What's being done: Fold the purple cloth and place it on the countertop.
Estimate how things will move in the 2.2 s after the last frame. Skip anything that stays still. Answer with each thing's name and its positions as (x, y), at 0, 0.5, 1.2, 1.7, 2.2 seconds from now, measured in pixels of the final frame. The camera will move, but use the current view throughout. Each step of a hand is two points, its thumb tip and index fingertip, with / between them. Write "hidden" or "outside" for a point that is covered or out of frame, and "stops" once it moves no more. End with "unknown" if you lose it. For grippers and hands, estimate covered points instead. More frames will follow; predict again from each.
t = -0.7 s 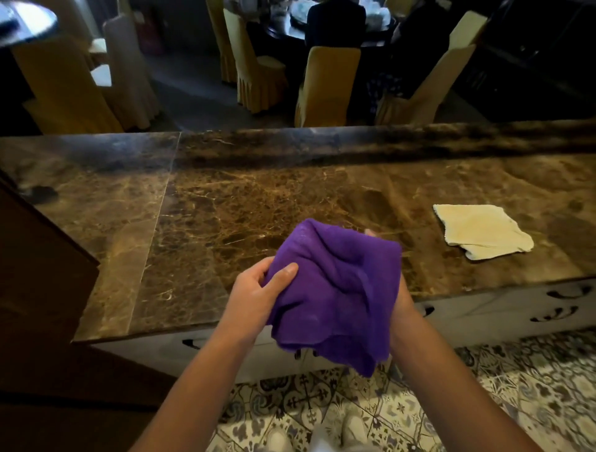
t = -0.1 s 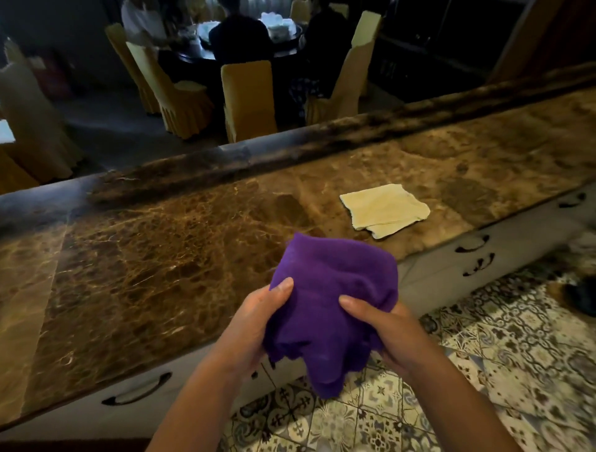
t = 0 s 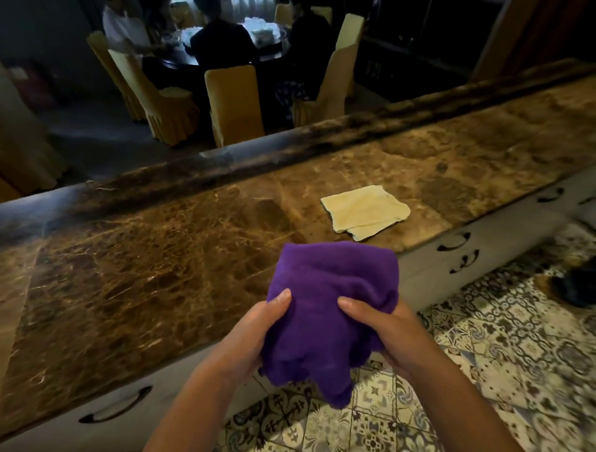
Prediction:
purple cloth: (329, 312) (468, 285) (513, 208) (461, 161) (446, 177)
left hand: (307, 304)/(323, 315) (447, 276)/(434, 267) (495, 190)/(493, 206) (433, 151)/(439, 163) (421, 167)/(423, 183)
right hand: (337, 310)/(337, 282) (510, 266)/(488, 266) (553, 193)/(528, 219) (483, 149)/(479, 156) (450, 162)/(469, 172)

